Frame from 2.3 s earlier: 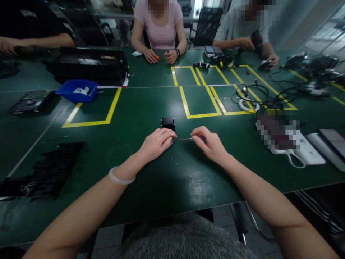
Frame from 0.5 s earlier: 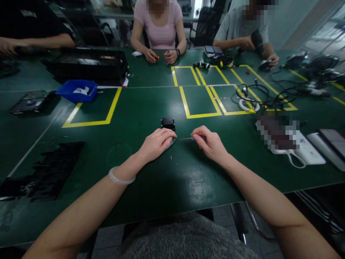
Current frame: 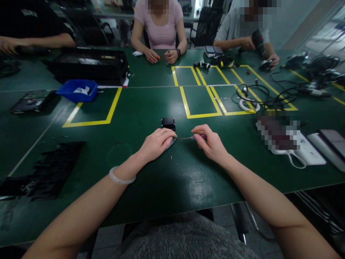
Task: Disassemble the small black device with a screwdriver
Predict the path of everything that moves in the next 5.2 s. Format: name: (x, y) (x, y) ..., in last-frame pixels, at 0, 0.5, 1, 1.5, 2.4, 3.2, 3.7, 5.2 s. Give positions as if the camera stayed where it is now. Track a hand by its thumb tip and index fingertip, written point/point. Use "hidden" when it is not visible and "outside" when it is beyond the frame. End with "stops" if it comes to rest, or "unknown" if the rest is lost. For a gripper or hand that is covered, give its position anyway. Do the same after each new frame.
small thin screwdriver: (192, 137) (192, 138) (192, 139) (192, 138) (192, 137) (190, 138) (184, 133) hidden
left hand: (172, 138)/(176, 138) (172, 139)/(177, 138) (172, 138)/(177, 138) (172, 138)/(177, 138) (172, 138)/(176, 138) (172, 138)/(175, 138) (173, 145)/(177, 138) (174, 139)/(173, 139)
right hand: (194, 136)/(192, 133) (193, 137)/(191, 133) (192, 138)/(192, 137) (194, 137)/(192, 136) (194, 137)/(191, 133) (191, 136)/(194, 137) (183, 128)/(187, 131) (176, 130)/(174, 130)

